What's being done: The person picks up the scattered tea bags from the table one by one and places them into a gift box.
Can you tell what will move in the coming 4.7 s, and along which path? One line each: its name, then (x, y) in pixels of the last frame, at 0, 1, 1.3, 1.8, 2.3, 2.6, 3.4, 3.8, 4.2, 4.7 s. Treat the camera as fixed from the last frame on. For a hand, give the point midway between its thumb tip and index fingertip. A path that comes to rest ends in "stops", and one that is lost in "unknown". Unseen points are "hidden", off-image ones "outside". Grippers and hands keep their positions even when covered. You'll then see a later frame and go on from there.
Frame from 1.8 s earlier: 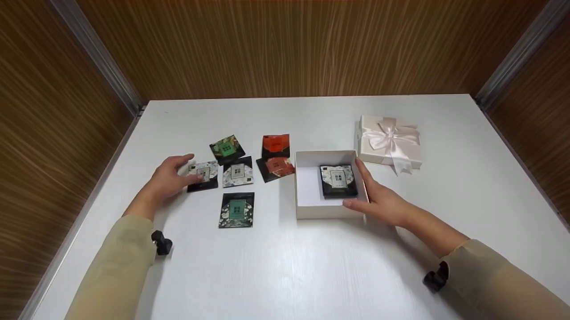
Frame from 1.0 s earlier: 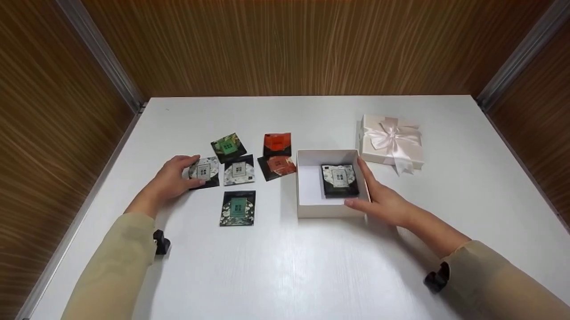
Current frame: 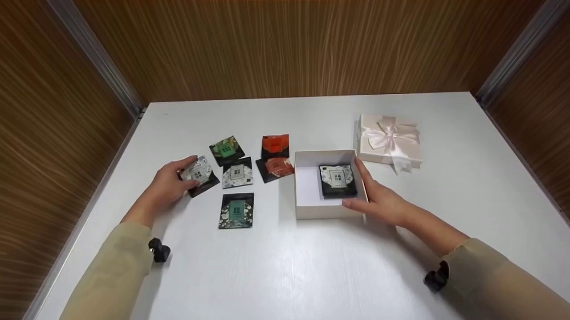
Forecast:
white and black tea bag: (199, 175) (246, 146) (270, 141) (309, 152) (328, 162) (334, 165) (338, 173) stops
left hand: (202, 167) (249, 140) (275, 139) (309, 148) (331, 158) (338, 160) (342, 166) (340, 167) (341, 167) (323, 150)

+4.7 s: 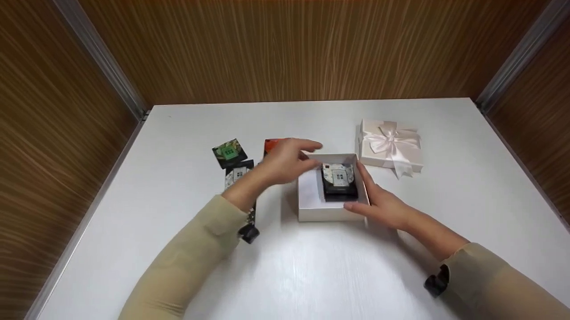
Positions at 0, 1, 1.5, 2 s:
teal floral tea bag: (252, 214) (238, 213) stops
left hand: (326, 153) (237, 201) stops

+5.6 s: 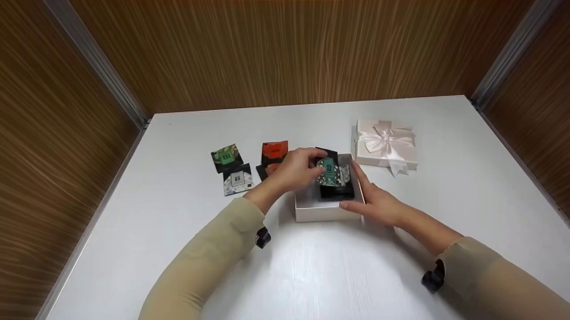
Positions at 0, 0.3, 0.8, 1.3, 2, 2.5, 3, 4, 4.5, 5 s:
teal floral tea bag: (328, 167) (332, 173) (335, 177) stops
left hand: (331, 161) (335, 165) (337, 168) (339, 169) (332, 160) (256, 142) (223, 151) stops

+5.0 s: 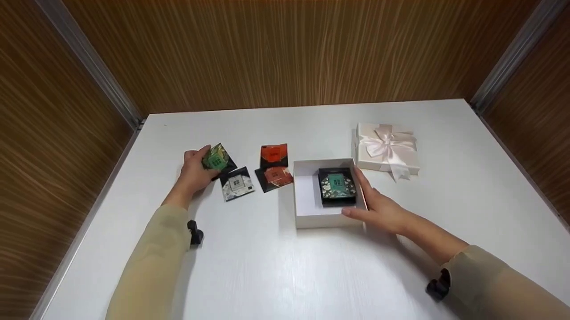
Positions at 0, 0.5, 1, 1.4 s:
green and black tea bag: (218, 161) (211, 156) (245, 143) (290, 152)
left hand: (219, 155) (210, 145) (246, 136) (293, 144)

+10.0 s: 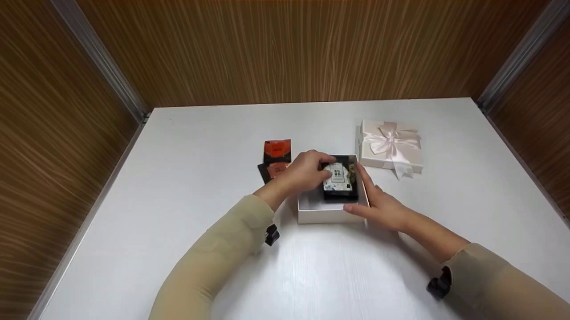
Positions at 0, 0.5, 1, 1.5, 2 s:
left hand: (339, 165) (342, 167) (343, 165) (311, 136) (270, 139)

